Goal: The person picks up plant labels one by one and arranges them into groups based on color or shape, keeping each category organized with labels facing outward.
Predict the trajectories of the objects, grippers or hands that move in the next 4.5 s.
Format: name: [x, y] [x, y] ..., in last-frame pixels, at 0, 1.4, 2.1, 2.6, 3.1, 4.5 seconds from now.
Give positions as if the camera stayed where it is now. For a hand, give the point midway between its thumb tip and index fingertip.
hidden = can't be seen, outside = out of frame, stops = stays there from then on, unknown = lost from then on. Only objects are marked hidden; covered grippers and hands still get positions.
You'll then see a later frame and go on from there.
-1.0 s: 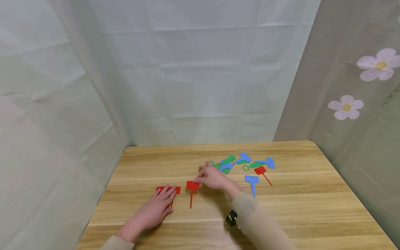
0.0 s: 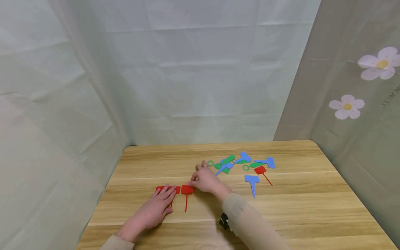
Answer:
right hand: [183, 186] [182, 187] [183, 187] [183, 186] [183, 186] [196, 182]

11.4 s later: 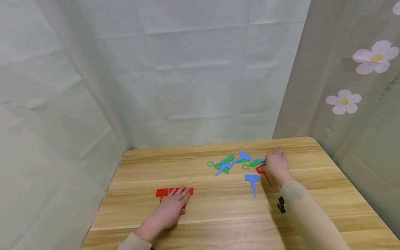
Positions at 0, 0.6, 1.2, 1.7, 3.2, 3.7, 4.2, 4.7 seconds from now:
red T-shaped plant label: [262, 170] [268, 172] [268, 170] [258, 173] [224, 180] [212, 183] [204, 187] [202, 190]
right hand: [258, 170] [264, 167] [265, 168] [256, 172] [221, 178] [209, 180] [201, 185] [198, 187]

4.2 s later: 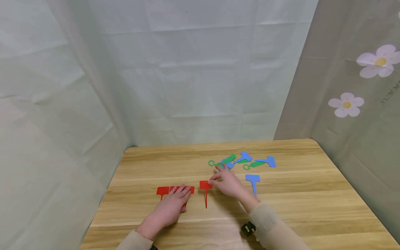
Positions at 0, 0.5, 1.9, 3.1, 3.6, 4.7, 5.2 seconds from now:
right hand: [202, 184] [199, 186] [198, 189] [198, 187] [199, 186] [205, 183] [211, 183]

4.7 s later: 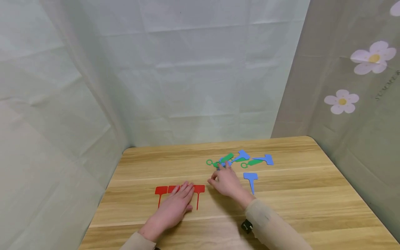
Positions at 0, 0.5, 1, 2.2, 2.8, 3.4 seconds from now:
right hand: [203, 182] [209, 182] [213, 181] [213, 181] [220, 180] unknown

